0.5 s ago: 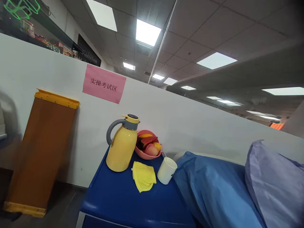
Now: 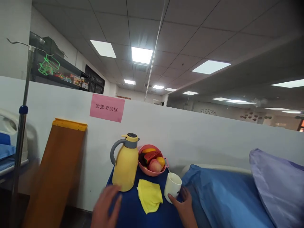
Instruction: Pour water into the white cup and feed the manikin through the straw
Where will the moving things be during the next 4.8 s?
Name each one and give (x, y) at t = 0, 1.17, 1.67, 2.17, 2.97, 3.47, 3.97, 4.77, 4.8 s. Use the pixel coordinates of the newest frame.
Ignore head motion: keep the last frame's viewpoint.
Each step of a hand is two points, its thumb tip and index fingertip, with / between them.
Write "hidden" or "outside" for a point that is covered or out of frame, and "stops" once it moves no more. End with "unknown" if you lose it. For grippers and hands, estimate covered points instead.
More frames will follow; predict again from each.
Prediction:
yellow thermos jug: (126, 165) (133, 182) outside outside outside outside (38, 216) outside outside
white cup with straw: (172, 187) outside outside hidden hidden hidden hidden hidden hidden
left hand: (117, 194)/(120, 185) (164, 155)/(147, 153) unknown
right hand: (171, 192)/(183, 187) outside unknown

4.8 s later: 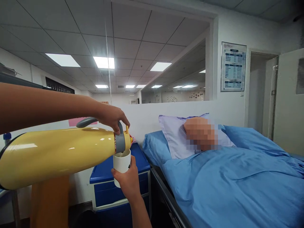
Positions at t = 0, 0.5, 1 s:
yellow thermos jug: (63, 155) (56, 154) (57, 161)
left hand: (120, 134)/(129, 127) (120, 129)/(129, 120) (121, 132)/(131, 123)

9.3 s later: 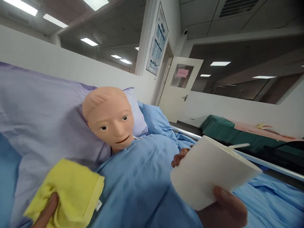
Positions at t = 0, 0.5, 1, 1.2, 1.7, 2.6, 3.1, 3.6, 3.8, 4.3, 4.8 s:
white cup with straw: (211, 172) (176, 170) (178, 164) (165, 171) (153, 193) (145, 200) (146, 197) (147, 191) (146, 191) (143, 197) (144, 198)
right hand: (221, 190)/(198, 148) (176, 177)/(157, 156) (180, 164)/(166, 142) (162, 172)/(155, 153) (151, 196)/(141, 172) (141, 215)/(134, 178) (144, 203)/(135, 172) (144, 188)/(135, 168) (141, 188)/(134, 169) (136, 204)/(132, 171) (138, 206)/(133, 173)

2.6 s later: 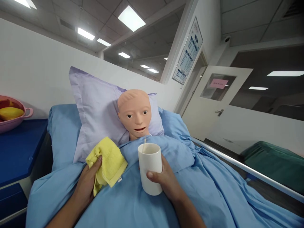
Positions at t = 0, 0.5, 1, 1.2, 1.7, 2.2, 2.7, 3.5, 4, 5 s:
right hand: (146, 173)/(145, 156) (150, 166)/(146, 152) (152, 159)/(147, 150) (149, 158)/(146, 150) (144, 164)/(144, 150) (146, 166)/(145, 152) (146, 166)/(145, 152) (144, 169)/(144, 152) (144, 168)/(144, 152) (144, 171)/(144, 155)

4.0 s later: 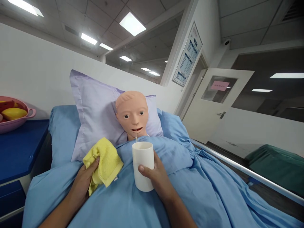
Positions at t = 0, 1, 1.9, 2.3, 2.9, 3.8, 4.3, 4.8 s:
white cup with straw: (143, 167) (143, 167) (146, 167) (147, 165) (147, 164) (146, 163) (146, 162) (160, 159)
yellow cloth: (104, 163) (103, 164) (103, 163) (103, 163) (103, 164) (102, 163) (106, 155) (152, 140)
left hand: (101, 159)/(102, 154) (100, 159)/(101, 154) (100, 159)/(101, 154) (100, 159)/(101, 154) (100, 160)/(101, 154) (103, 160)/(101, 155) (108, 147)/(105, 144) (148, 137)/(158, 133)
right hand: (138, 165)/(139, 151) (137, 169)/(139, 154) (141, 163)/(141, 153) (144, 162)/(143, 151) (144, 161)/(144, 150) (141, 158)/(144, 147) (144, 157)/(144, 148) (163, 152)/(162, 145)

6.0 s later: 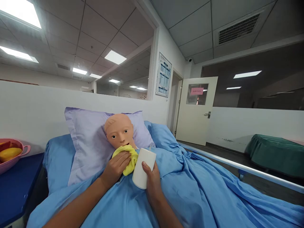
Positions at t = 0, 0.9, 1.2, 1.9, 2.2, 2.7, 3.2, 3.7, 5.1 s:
white cup with straw: (143, 168) (142, 168) (143, 169) (141, 170) (136, 175) (135, 176) (134, 174) (135, 174) (132, 173)
yellow cloth: (128, 158) (127, 156) (130, 145) (123, 162) (113, 166) (111, 168) (112, 168) (112, 170) (110, 169)
left hand: (128, 162)/(132, 158) (129, 161)/(134, 157) (133, 151)/(138, 148) (119, 163)/(125, 161) (113, 164)/(117, 159) (110, 165)/(113, 159) (106, 160)/(113, 157) (99, 160)/(112, 157) (100, 160)/(110, 157)
right hand: (142, 161)/(144, 156) (141, 162)/(143, 156) (141, 162)/(143, 156) (138, 164)/(142, 157) (132, 171)/(135, 162) (130, 174)/(135, 165) (130, 171)/(133, 162) (129, 168)/(133, 161) (127, 169)/(133, 161)

